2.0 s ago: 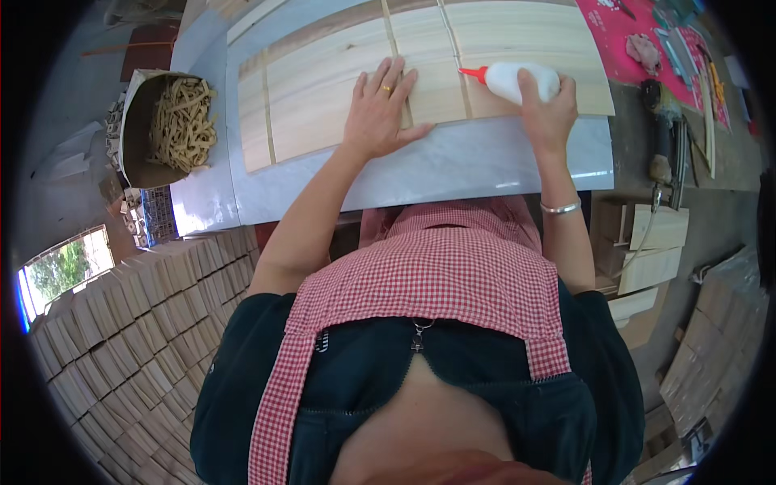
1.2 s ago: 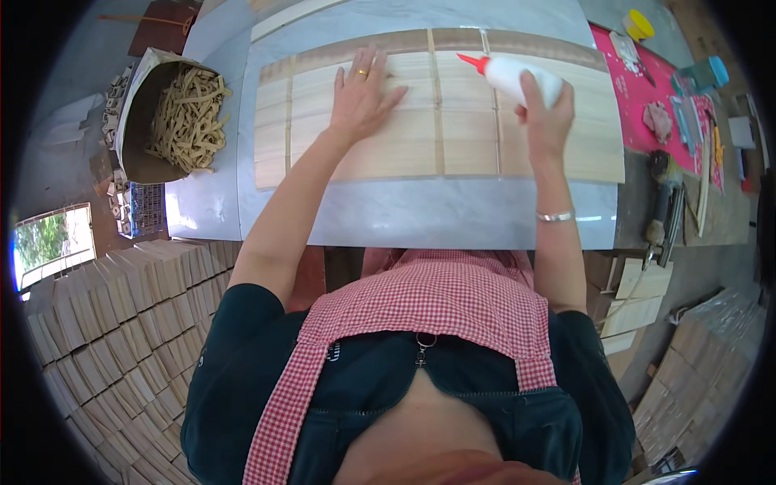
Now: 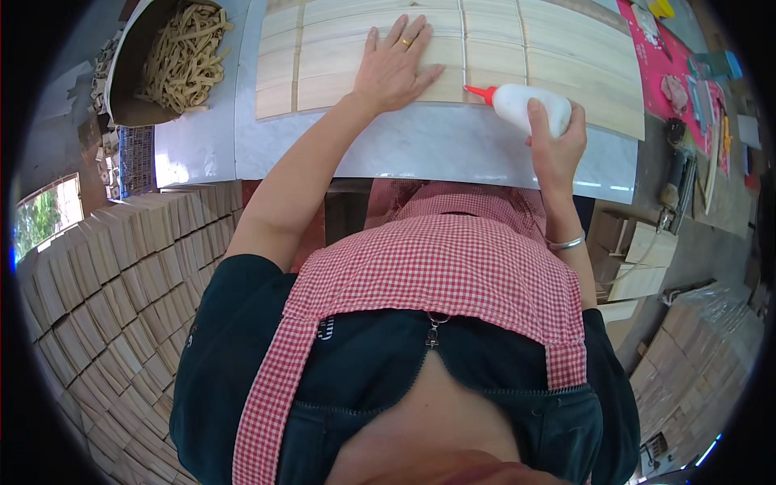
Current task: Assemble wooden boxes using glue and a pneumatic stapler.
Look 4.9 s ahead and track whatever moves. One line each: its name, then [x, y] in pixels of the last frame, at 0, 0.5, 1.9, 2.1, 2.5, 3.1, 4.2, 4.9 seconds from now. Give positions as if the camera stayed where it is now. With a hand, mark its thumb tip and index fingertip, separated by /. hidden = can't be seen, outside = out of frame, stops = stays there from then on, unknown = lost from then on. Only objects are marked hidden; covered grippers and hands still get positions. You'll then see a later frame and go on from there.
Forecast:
white glue bottle with red nozzle: [526, 108] [472, 36] [331, 41] [327, 68] [331, 102] [325, 4] [668, 59] [664, 64]
grooved wooden box-side strip: [446, 90] [446, 90] [446, 90] [446, 90] [446, 90] [446, 90] [446, 90] [439, 59]
row of grooved wooden strips: [449, 30] [449, 30] [449, 30] [449, 30] [449, 30] [449, 30] [449, 30] [444, 1]
left hand: [438, 68]/[426, 28] [352, 28]/[338, 3] [290, 65]/[283, 44] [291, 62]/[283, 39] [291, 62]/[285, 41] [286, 67]/[279, 44] [294, 90]/[281, 52] [285, 106]/[264, 75]
right hand: [534, 104]/[553, 105] [500, 32]/[509, 35] [342, 33]/[371, 21] [339, 59]/[369, 43] [344, 96]/[369, 76] [329, 2]/outside [645, 55]/[662, 55] [582, 102]/[588, 76]

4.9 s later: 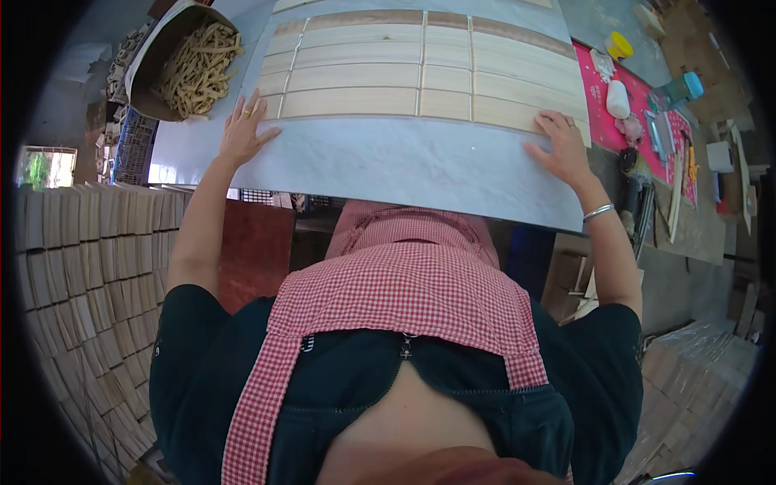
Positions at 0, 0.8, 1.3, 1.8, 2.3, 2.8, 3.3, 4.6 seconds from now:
grooved wooden box-side strip: [406, 103] [404, 100] [407, 117] [413, 147] [435, 72] [428, 112] [412, 135] [427, 134]
left hand: [273, 132]/[260, 101] [275, 141]/[259, 108] [235, 126]/[244, 104] [232, 148]/[236, 140] [320, 107]/[315, 105] [331, 134]/[355, 111] [348, 120]/[348, 104] [353, 167]/[349, 110]
right hand: [533, 141]/[539, 117] [529, 136]/[533, 114] [517, 147]/[520, 146] [529, 181]/[532, 180] [544, 126]/[545, 118] [466, 148]/[467, 137] [409, 172]/[420, 166] [358, 165]/[331, 157]

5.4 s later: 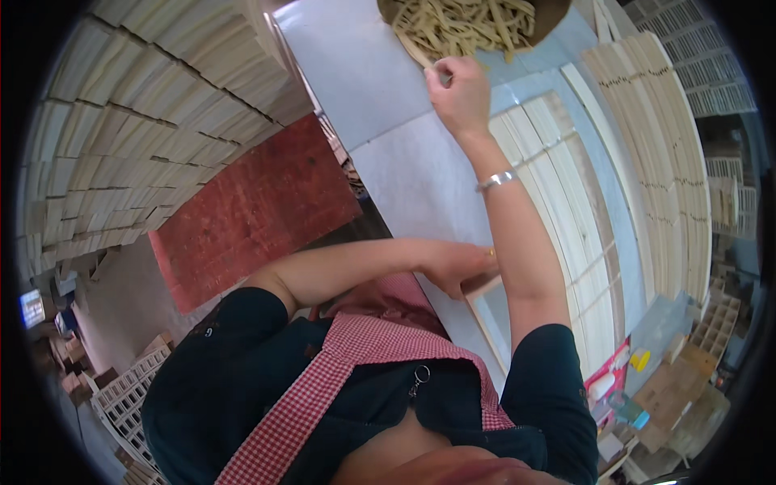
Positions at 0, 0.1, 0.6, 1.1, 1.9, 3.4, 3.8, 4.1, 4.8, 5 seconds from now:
white glue bottle with red nozzle: [601, 384] [601, 384] [601, 384] [601, 384] [601, 384] [601, 384] [609, 370] [615, 386] [577, 384] [552, 367]
grooved wooden box-side strip: [487, 309] [489, 309] [502, 327] [520, 327] [506, 314] [506, 324] [515, 324] [530, 336] [536, 318] [519, 304]
tan rubber band: [417, 52] [449, 89] [490, 196] [512, 283] hidden hidden hidden hidden hidden hidden
left hand: [460, 294]/[481, 282] [461, 290]/[485, 279] [457, 291]/[507, 249] [462, 280]/[511, 248] [445, 273]/[498, 238] [447, 285]/[468, 256] [479, 330]/[501, 326] [511, 330]/[528, 317] [517, 342]/[533, 335] [507, 350]/[523, 346]
right hand: [431, 74]/[439, 75] [482, 98]/[489, 101] [525, 259]/[524, 263] [460, 316]/[469, 317] [525, 369]/[544, 352] [511, 376]/[519, 369] [601, 366]/[605, 379] [609, 383]/[608, 391] [579, 393]/[590, 383] [555, 373]/[574, 361]

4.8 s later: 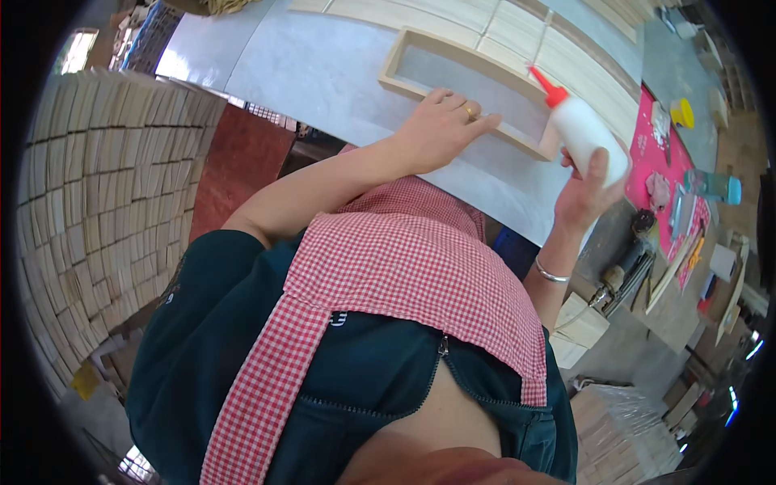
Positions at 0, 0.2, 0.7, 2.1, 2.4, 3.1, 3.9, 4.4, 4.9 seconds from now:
white glue bottle with red nozzle: [584, 133] [515, 116] [447, 112] [556, 128] [590, 159] [594, 213] [441, 127] [528, 187] [582, 232]
grooved wooden box-side strip: [473, 93] [441, 91] [455, 90] [465, 107] [470, 106] [471, 106] [477, 95] [470, 103] [470, 106]
left hand: [476, 134]/[490, 116] [472, 150]/[490, 136] [464, 185]/[477, 170] [464, 189]/[483, 163] [462, 188]/[481, 162] [463, 184]/[480, 161] [452, 190]/[461, 165] stops
right hand: [597, 143]/[611, 132] [523, 122]/[549, 102] [444, 123]/[476, 84] [551, 130]/[588, 118] [587, 160]/[620, 156] [593, 214]/[624, 212] [437, 132]/[473, 105] [528, 186]/[565, 175] [584, 228]/[612, 227]

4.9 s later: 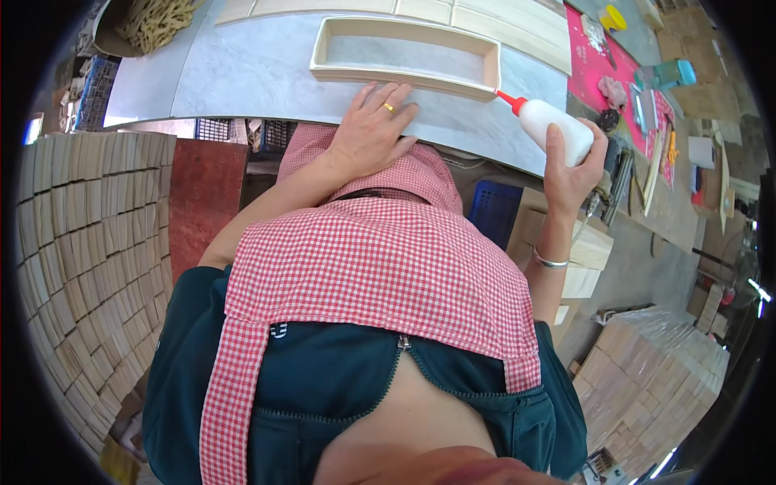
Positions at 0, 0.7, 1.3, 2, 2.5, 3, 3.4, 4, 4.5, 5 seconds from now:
white glue bottle with red nozzle: [552, 129] [605, 56] [587, 53] stops
grooved wooden box-side strip: [406, 58] [400, 70] [400, 70] [400, 70] [400, 70] [400, 70] [400, 70] [400, 70] [400, 70] [386, 84]
flat rectangular wooden panel: hidden hidden hidden hidden [581, 246] [581, 238] [658, 252] [396, 45] stops
left hand: [412, 136]/[413, 109] [397, 142]/[404, 112] [391, 147]/[398, 122] [386, 150]/[396, 120] [389, 130]/[398, 104] [395, 131]/[405, 104] [401, 127]/[406, 106] [318, 83]/[310, 67] [320, 74]/[314, 68] [314, 78]/[309, 72]
right hand: [552, 129]/[579, 121] [599, 61]/[610, 69] [608, 65]/[608, 66] [632, 88]/[634, 88] [582, 258]/[572, 277] [573, 230]/[566, 251] [636, 245]/[641, 259] [473, 81]/[453, 16] [461, 78]/[438, 19] [449, 58]/[448, 26]

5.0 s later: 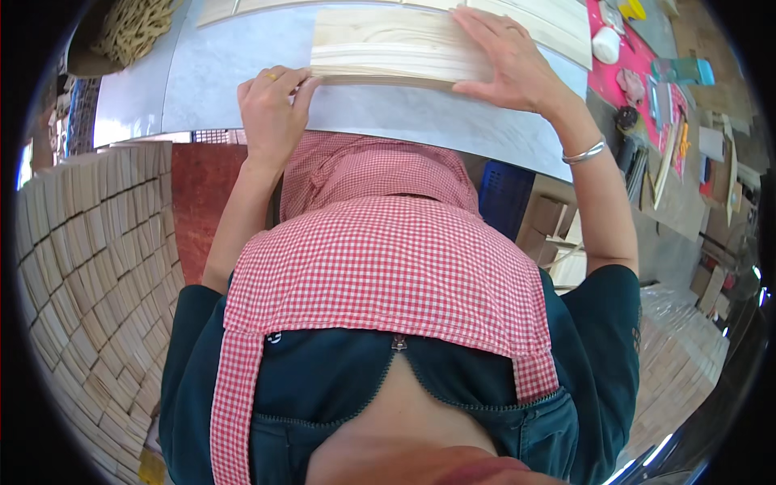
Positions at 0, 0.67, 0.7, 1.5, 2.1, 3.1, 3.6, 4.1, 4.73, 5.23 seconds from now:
grooved wooden box-side strip: [394, 81] [412, 84] [410, 86] hidden hidden hidden hidden hidden hidden hidden
flat rectangular wooden panel: [400, 45] [421, 49] [422, 49] [410, 49] [419, 54] [418, 55] [419, 58] [418, 60] stops
yellow pneumatic stapler: [632, 148] [632, 148] [632, 148] [632, 148] [631, 138] [592, 128] [594, 104] [594, 90] [590, 60] [583, 43]
left hand: [315, 82]/[309, 75] [307, 85]/[301, 80] [307, 86]/[302, 80] [474, 91]/[471, 58] [479, 88]/[473, 57] [512, 86]/[504, 50] [515, 87]/[507, 51] [514, 85]/[509, 49] [506, 84]/[504, 52] [506, 82]/[505, 50]
right hand: [465, 55]/[464, 19] [520, 101]/[520, 97] [519, 101]/[519, 97] [507, 45]/[509, 47] [612, 140]/[629, 141] [575, 151]/[580, 163] [577, 130]/[582, 145] [577, 116]/[583, 130] [579, 87]/[588, 102] [578, 68]/[589, 84]

